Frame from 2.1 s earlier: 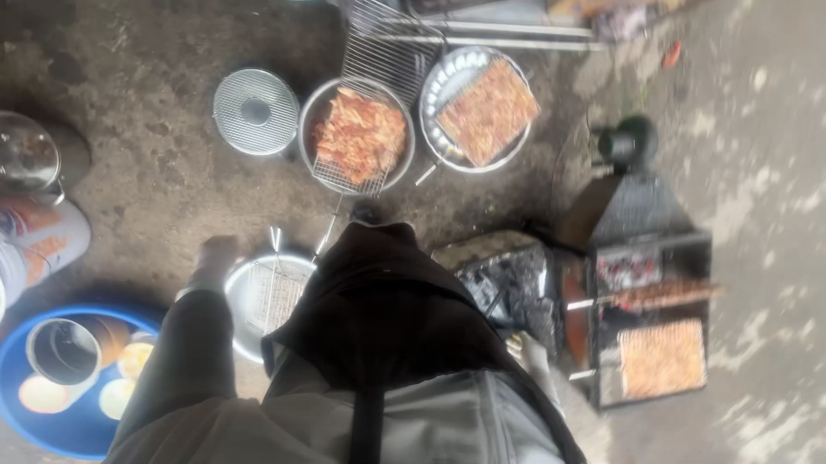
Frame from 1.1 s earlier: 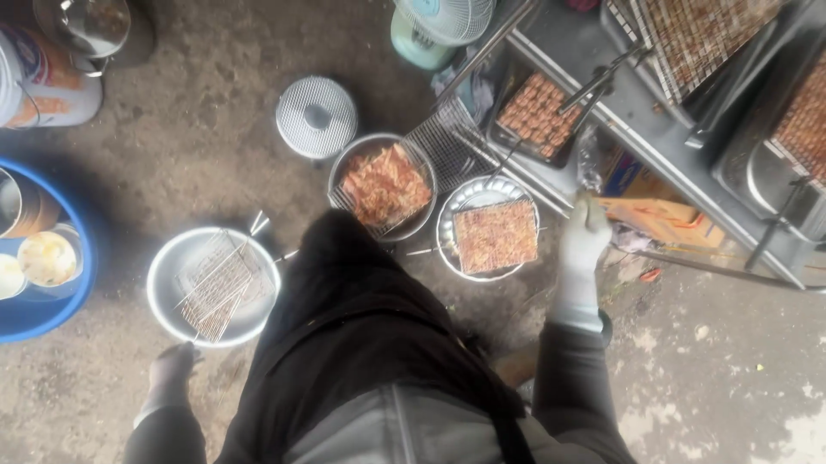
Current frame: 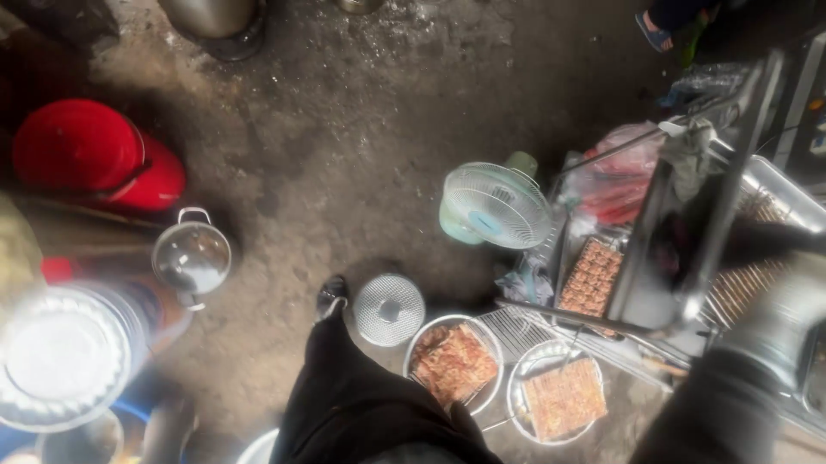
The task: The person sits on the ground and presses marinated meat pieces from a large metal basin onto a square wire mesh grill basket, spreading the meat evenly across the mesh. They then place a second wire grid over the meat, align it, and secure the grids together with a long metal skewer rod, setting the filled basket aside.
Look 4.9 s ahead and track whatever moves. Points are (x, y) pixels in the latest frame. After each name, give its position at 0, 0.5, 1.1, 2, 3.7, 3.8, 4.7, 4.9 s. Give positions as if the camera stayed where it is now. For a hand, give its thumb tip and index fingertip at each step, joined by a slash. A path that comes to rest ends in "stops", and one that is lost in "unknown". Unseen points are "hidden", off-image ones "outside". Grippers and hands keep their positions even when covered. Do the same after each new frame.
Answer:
dark cloth with pink and green pattern: (761, 242) outside outside outside hidden hidden hidden hidden
left hand: (193, 374)/(189, 370) outside outside outside outside outside (292, 382)/(300, 360) (340, 411)/(355, 396)
right hand: (706, 227)/(722, 241) outside outside outside unknown

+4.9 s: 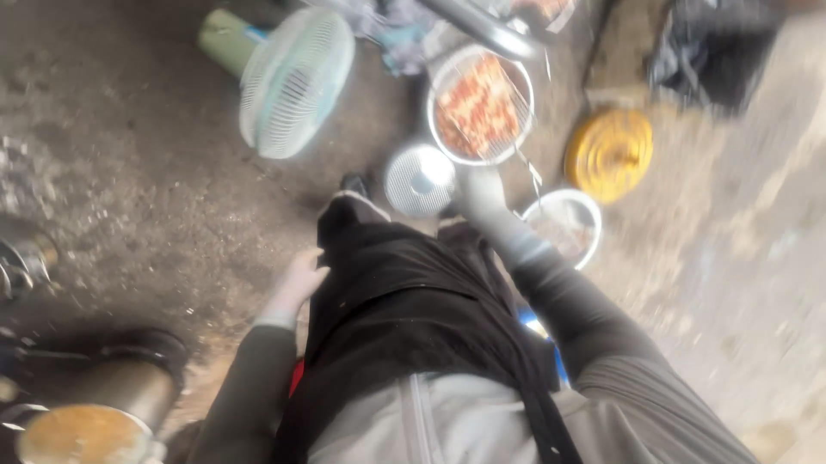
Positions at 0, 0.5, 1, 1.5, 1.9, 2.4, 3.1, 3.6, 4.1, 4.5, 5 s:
hinged wire mesh grill basket: (458, 84) (458, 84) (458, 84) (458, 84) (458, 84) (458, 84) (454, 94) (451, 74) (452, 69) (453, 61) (468, 41)
low round metal stool: (421, 180) (421, 180) (421, 180) (416, 199) hidden hidden (408, 210) stops
handful of marinated meat slices: hidden hidden hidden hidden hidden (489, 145) (489, 145) (469, 138) (468, 140) (503, 112) (519, 77)
left hand: (323, 266)/(316, 250) (352, 250)/(350, 247) (367, 243)/(370, 235) (416, 156)/(407, 164) (419, 144)/(410, 148) (427, 91)/(415, 83) (424, 69)/(429, 68) (424, 77)/(425, 73) (427, 70)/(426, 70) (428, 76)/(423, 67) (452, 80)/(449, 59)
right hand: (451, 186)/(454, 179) (495, 299)/(495, 297) (529, 236)/(529, 239) (563, 157)/(558, 148) (612, 179)/(604, 179) (513, 196)/(517, 201) (547, 168)/(543, 170) (452, 166)/(464, 144) (461, 161)/(458, 151) (490, 130)/(492, 127) (513, 104)/(517, 79)

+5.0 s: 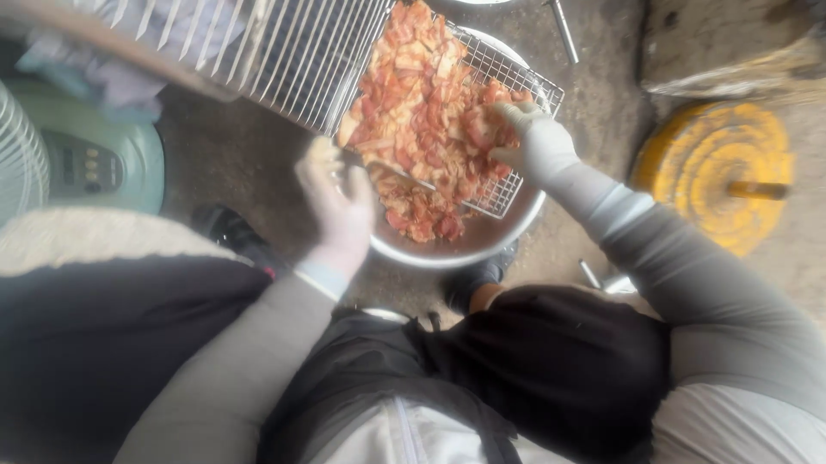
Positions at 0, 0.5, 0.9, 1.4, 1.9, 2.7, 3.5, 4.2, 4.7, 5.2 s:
hinged wire mesh grill basket: (364, 84) (448, 61) stops
handful of marinated meat slices: (490, 122) (531, 152) stops
left hand: (359, 170)/(334, 137) (508, 115)/(507, 92) (501, 97)/(501, 75) (500, 96)/(503, 59) (496, 93)/(494, 50) (502, 65)/(511, 51) (500, 83)/(506, 71) (505, 95)/(520, 55) (512, 112)/(526, 78) (518, 99)/(529, 67)
right hand: (503, 155)/(495, 108) (534, 87)/(529, 80) (518, 62)/(517, 39) (512, 60)/(510, 48) (510, 69)/(503, 62) (522, 82)/(516, 72) (518, 101)/(521, 89) (559, 107)/(561, 91) (560, 86)/(553, 91) (539, 76)/(540, 73)

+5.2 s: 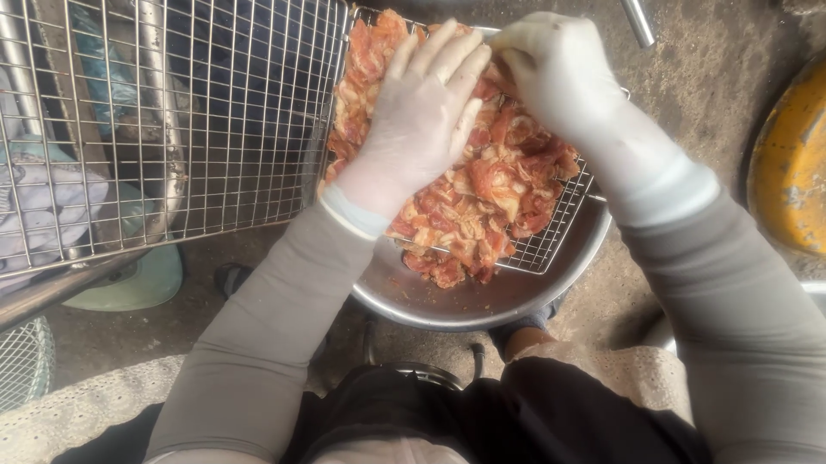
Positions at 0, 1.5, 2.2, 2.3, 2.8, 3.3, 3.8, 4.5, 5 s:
left hand: (477, 101)/(481, 50) (486, 116)/(497, 69) (498, 134)/(518, 79) (498, 138)/(516, 87) (502, 120)/(507, 77) (524, 95)/(537, 30) (525, 116)/(541, 65) (531, 119)/(539, 59) (498, 128)/(508, 101)
right hand: (506, 52)/(505, 48) (533, 95)/(530, 87) (561, 114)/(558, 105) (537, 156)/(539, 126) (575, 80)/(570, 65) (540, 70)/(538, 66) (580, 94)/(574, 83) (562, 82)/(558, 67) (501, 194)/(513, 155)

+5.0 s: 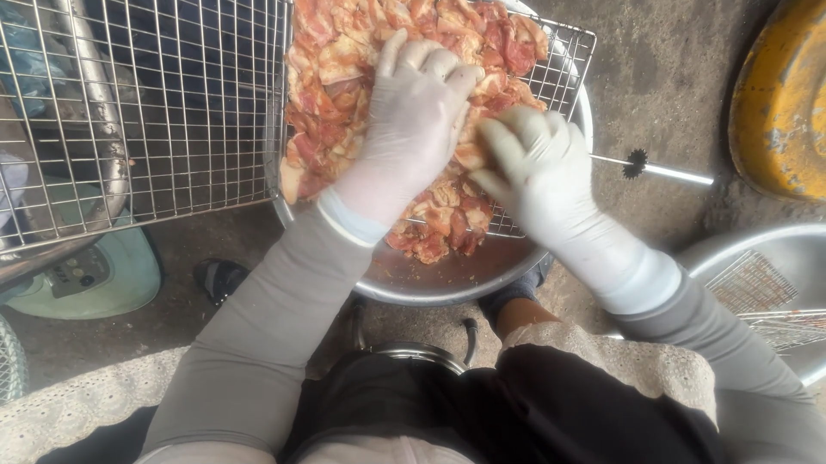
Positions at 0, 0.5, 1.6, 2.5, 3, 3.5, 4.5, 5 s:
left hand: (467, 102)/(474, 73) (466, 110)/(478, 81) (497, 125)/(506, 72) (514, 88)/(527, 27) (529, 67)/(543, 10) (537, 43)/(543, 31) (555, 47)/(552, 41) (542, 65)/(540, 61)
right hand: (476, 172)/(483, 130) (509, 102)/(507, 69) (544, 96)/(544, 92) (567, 34)/(570, 18) (565, 37)/(563, 27) (579, 62)/(579, 51) (582, 83)/(577, 63) (571, 77)/(568, 73)

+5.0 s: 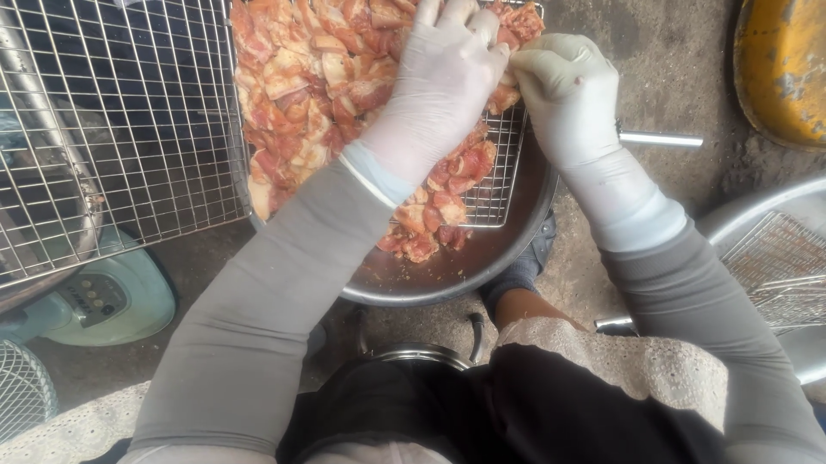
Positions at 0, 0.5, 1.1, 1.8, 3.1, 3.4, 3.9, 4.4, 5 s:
right hand: (527, 66)/(522, 63) (499, 99)/(511, 48) (493, 171)/(492, 152) (491, 92)/(494, 89) (520, 134)/(521, 122) (537, 97)/(542, 68) (542, 86)/(547, 86) (535, 99)/(535, 95) (488, 157)/(493, 151)

